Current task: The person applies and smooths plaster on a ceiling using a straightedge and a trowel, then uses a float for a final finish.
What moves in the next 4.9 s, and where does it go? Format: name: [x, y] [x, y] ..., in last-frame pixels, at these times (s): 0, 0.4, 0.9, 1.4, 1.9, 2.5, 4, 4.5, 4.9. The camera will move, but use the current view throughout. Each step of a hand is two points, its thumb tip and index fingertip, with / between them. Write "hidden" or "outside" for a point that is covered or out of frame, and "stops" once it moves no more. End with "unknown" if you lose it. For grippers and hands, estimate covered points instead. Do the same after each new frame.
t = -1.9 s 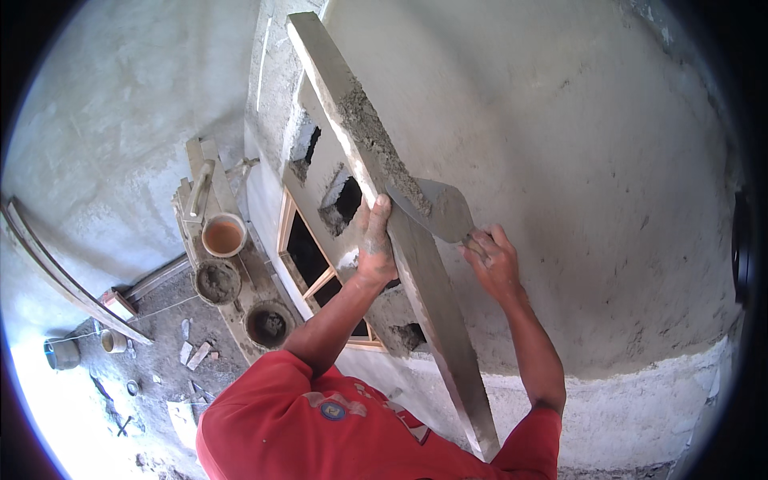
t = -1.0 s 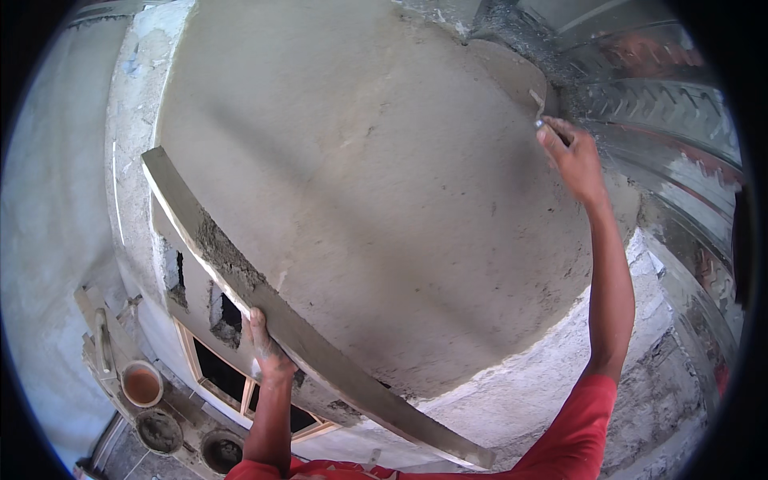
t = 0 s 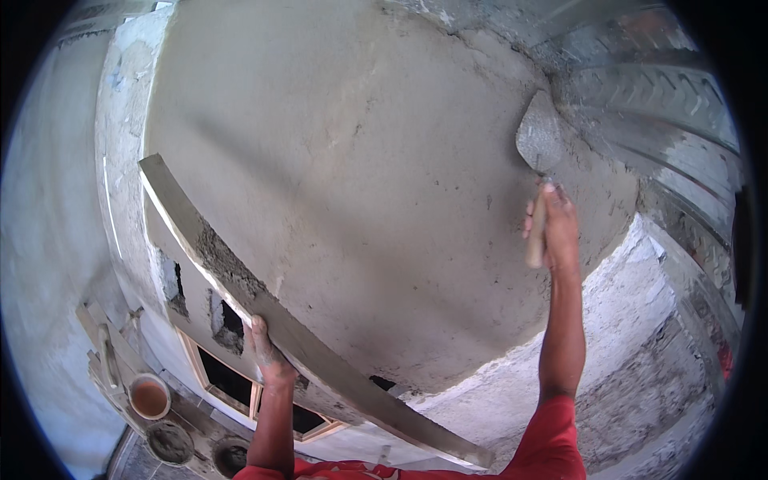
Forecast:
long straightedge board: [292, 338] [287, 332] [288, 324] [293, 334] [296, 331] [296, 333] [299, 319] [317, 339] [321, 342]
steel trowel with wooden handle: [541, 156] [466, 85] [432, 111] [506, 86] [532, 157] [485, 168] [367, 272] [549, 132] [534, 105]
left hand: [256, 320]/[259, 301] [255, 314]/[258, 297] [254, 304]/[262, 290] [246, 307]/[267, 297] [249, 305]/[267, 295] [258, 312]/[270, 299] [287, 327]/[286, 308] [283, 323]/[294, 308] [285, 326]/[297, 308]
right hand: [547, 183]/[536, 187] [468, 101]/[468, 110] [426, 134]/[444, 137] [515, 106]/[522, 113] [538, 188]/[529, 191] [499, 201]/[501, 196] [389, 307]/[390, 285] [551, 199]/[560, 175] [553, 131]/[542, 142]

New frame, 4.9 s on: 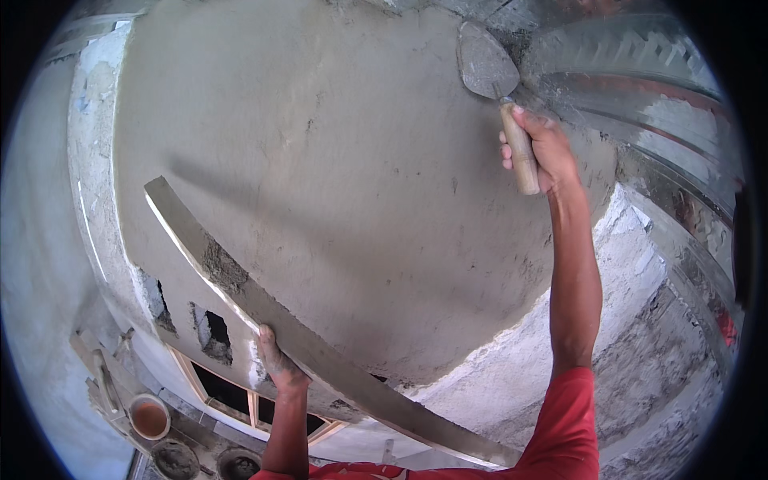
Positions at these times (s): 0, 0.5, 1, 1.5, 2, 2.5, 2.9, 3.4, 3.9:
long straightedge board: [300, 346] [287, 346] [273, 344] [274, 342] [259, 332] [260, 327] [264, 327] [284, 343] [285, 342]
steel trowel with wooden handle: [494, 80] [493, 112] [484, 110] [430, 68] [375, 295] [273, 288] [314, 252] [504, 107] [479, 91]
left hand: [261, 332]/[273, 313] [250, 331]/[259, 317] [236, 328]/[240, 310] [235, 325]/[244, 311] [232, 322]/[237, 305] [243, 328]/[249, 309] [252, 332]/[255, 317] [246, 327]/[254, 314] [252, 330]/[263, 315]
right hand: [516, 106]/[507, 118] [504, 143]/[486, 147] [491, 146]/[471, 148] [428, 87]/[410, 88] [382, 322]/[377, 298] [312, 318]/[305, 297] [337, 301]/[338, 277] [508, 169]/[515, 155] [488, 123]/[470, 122]

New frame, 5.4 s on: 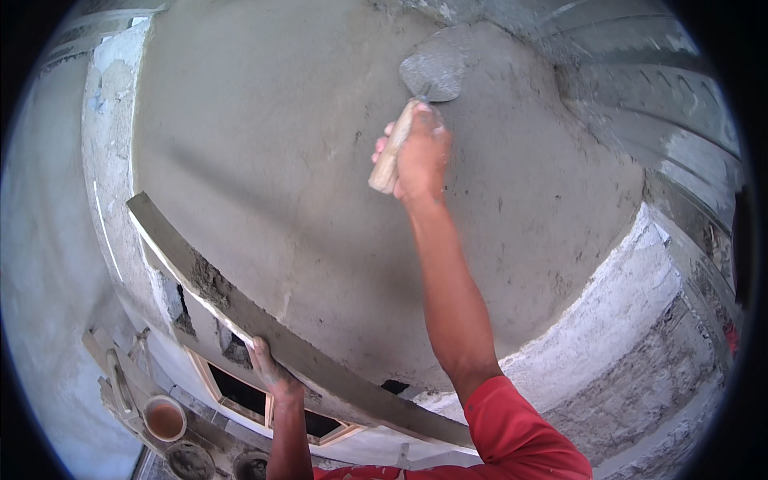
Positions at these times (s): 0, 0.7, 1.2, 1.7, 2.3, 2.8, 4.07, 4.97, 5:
long straightedge board: [288, 352] [295, 364] [309, 366] [332, 380] [373, 394] [397, 391] [393, 394] [396, 368] [396, 368]
steel trowel with wooden handle: [428, 86] [456, 84] [547, 165] [574, 179] [589, 200] [624, 192] [487, 404] [384, 325] [382, 322]
left hand: [253, 341]/[261, 328] [256, 349]/[259, 330] [262, 348]/[268, 331] [279, 355]/[289, 338] [309, 372]/[323, 353] [340, 374]/[345, 352] [355, 377]/[351, 353] [409, 387]/[387, 367] [410, 387]/[387, 367]
right hand: [422, 110]/[405, 114] [476, 112]/[481, 113] [560, 201]/[552, 196] [587, 212]/[578, 206] [605, 237]/[597, 226] [638, 219]/[626, 214] [513, 398]/[514, 393] [410, 345]/[406, 327] [408, 344]/[405, 326]

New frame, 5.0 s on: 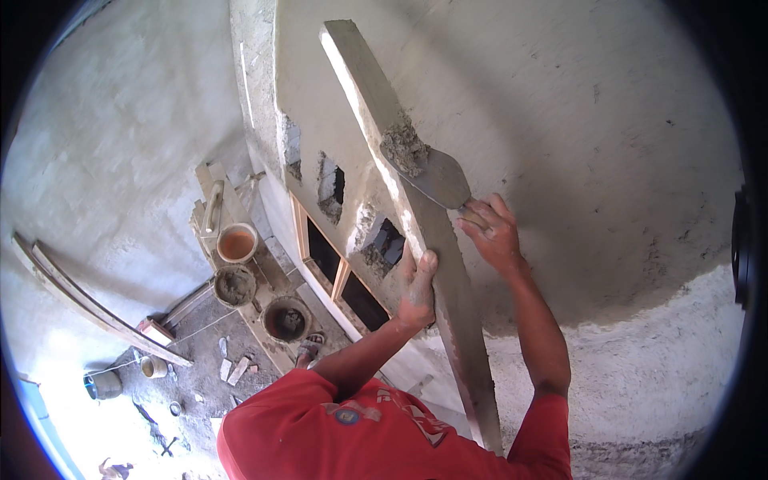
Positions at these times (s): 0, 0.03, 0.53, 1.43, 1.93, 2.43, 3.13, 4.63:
long straightedge board: [430, 228] [430, 228] [431, 253] [440, 285] [427, 284] [430, 288] [398, 293] [359, 239]
steel trowel with wooden handle: [444, 186] [443, 181] [546, 224] [664, 289] [684, 313] [635, 298] [565, 353] [404, 233]
left hand: [427, 251]/[425, 227] [429, 253]/[425, 228] [423, 261]/[431, 242] [419, 256]/[432, 249] [401, 253]/[416, 242] [403, 250]/[415, 236] [378, 276]/[395, 269] [350, 269]/[383, 249]
right hand: [462, 223]/[466, 201] [461, 220]/[465, 198] [554, 265]/[566, 247] [669, 338]/[667, 328] [672, 361]/[668, 349] [632, 343]/[628, 335] [563, 394]/[559, 381] [438, 257]/[440, 239]

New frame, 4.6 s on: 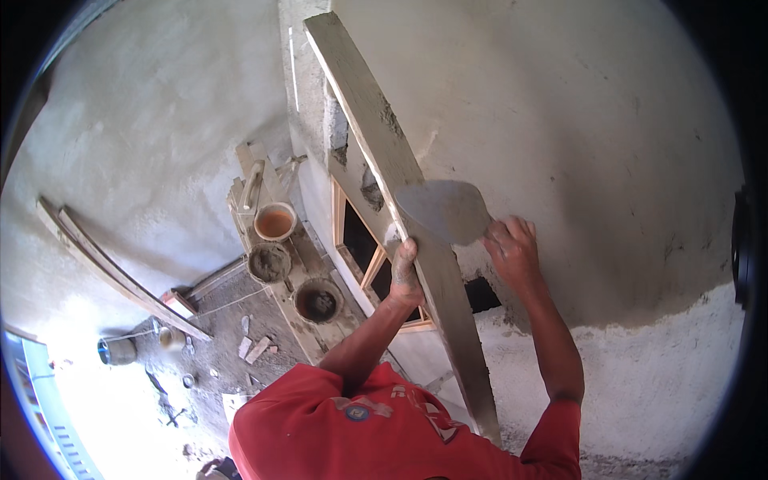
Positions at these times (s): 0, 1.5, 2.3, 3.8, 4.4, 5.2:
long straightedge board: [414, 216] [282, 294] [558, 272] [544, 461] [532, 441] [522, 424]
steel trowel with wooden handle: [456, 216] [404, 245] [606, 370] outside [520, 461] [501, 473]
left hand: [405, 243]/[435, 229] [273, 303]/[291, 287] [514, 349]/[521, 317] [413, 329]/[418, 311] [353, 300]/[345, 289] [328, 329]/[314, 323]
right hand: [486, 242]/[489, 224] [407, 286]/[407, 277] [560, 373]/[583, 363] [502, 469]/[504, 479] [506, 442]/[505, 451] [487, 457]/[482, 467]

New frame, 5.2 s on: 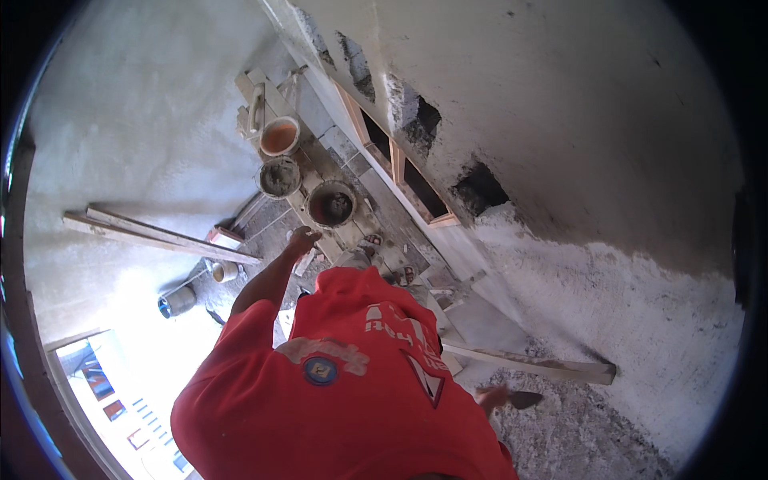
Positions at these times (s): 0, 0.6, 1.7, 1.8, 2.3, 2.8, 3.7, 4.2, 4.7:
steel trowel with wooden handle: [518, 400] [451, 260] [334, 200] stops
left hand: [321, 235]/[311, 231] [309, 225]/[306, 222] [283, 319]/[286, 325] [284, 316]/[288, 321] [277, 294]/[278, 304] [266, 252]/[265, 260] [266, 151]/[258, 149] [264, 128]/[256, 130] [252, 115]/[248, 122]
right hand: [502, 380]/[497, 390] [437, 275]/[441, 273] [337, 204]/[345, 204] [353, 207]/[360, 207] [436, 220]/[436, 222] [425, 212]/[432, 212] [388, 199]/[394, 201] [374, 204]/[383, 207] [369, 203]/[379, 206]

